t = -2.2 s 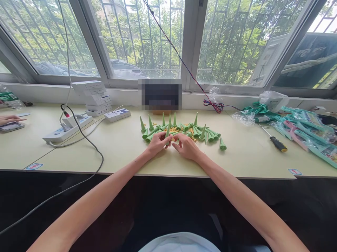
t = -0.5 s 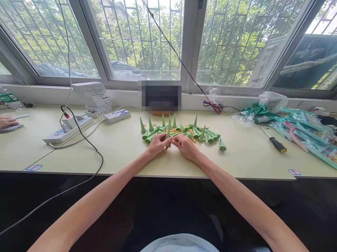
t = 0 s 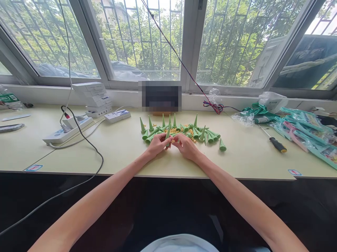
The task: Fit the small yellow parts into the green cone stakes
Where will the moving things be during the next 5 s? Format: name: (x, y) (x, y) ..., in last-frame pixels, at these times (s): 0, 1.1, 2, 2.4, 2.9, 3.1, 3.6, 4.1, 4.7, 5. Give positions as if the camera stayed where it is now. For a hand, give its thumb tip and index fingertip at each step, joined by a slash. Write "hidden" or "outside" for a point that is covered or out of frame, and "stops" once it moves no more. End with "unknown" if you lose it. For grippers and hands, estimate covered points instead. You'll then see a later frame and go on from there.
green cone stake: (168, 135) (169, 136) (169, 136) (169, 136) (169, 136) (169, 136) (169, 136) (167, 143) stops
right hand: (173, 143)/(174, 143) (174, 142)/(175, 145) (173, 143)/(176, 145) (174, 142)/(175, 147) (173, 143)/(175, 145) (172, 144)/(176, 146) (173, 143)/(175, 148) stops

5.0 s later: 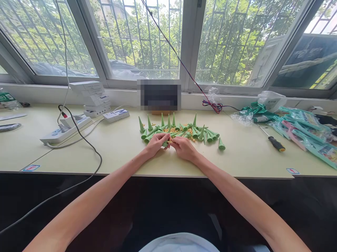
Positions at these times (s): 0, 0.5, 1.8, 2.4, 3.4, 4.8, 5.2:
green cone stake: (165, 143) (165, 144) (166, 143) (167, 143) (169, 148) (129, 122) (132, 128)
left hand: (170, 134)/(171, 142) (171, 135)/(171, 143) (171, 135)/(171, 143) (171, 135)/(170, 143) (175, 142)/(173, 148) (129, 117)/(129, 120) (135, 125)/(133, 127)
right hand: (171, 143)/(174, 149) (171, 143)/(174, 149) (170, 141)/(174, 150) (169, 140)/(174, 150) (177, 134)/(176, 138) (176, 136)/(182, 144) (175, 136)/(181, 145)

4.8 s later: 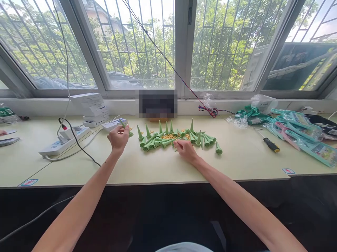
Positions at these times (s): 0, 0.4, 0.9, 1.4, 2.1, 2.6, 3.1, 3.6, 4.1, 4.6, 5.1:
green cone stake: (128, 131) (131, 136) (135, 135) stops
left hand: (129, 126)/(129, 129) (134, 133)/(133, 135) (141, 139)/(135, 136) (136, 136)/(131, 132) (177, 145)/(175, 141) (175, 146)/(174, 145) (174, 143)/(172, 142) (175, 146)/(174, 142) (176, 148)/(176, 144) (174, 147)/(173, 144) (174, 147)/(173, 144)
right hand: (174, 142)/(181, 150) (173, 143)/(180, 151) (173, 143)/(178, 152) (176, 141)/(178, 147) (181, 138)/(180, 140) (181, 138)/(180, 140) (182, 138)/(181, 133) (181, 137)/(178, 136) (179, 138)/(174, 136) (183, 137)/(179, 132) (180, 143)/(179, 140)

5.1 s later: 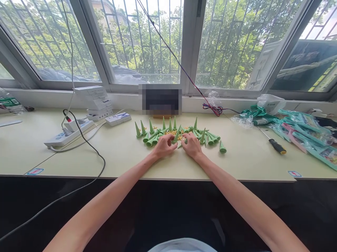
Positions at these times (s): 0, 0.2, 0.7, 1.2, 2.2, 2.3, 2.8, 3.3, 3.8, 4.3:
small yellow part: hidden hidden hidden (180, 142) (181, 139) (182, 138) (182, 136) (182, 135) (180, 135) (178, 138)
right hand: (183, 140)/(181, 137) (182, 140)/(181, 139) (181, 140)/(182, 141) (179, 143)/(180, 142) (182, 137)/(181, 142) (182, 136)/(181, 140) (183, 134)/(182, 137) (184, 131)/(183, 134) (181, 133)/(181, 136) (180, 137)/(180, 137)

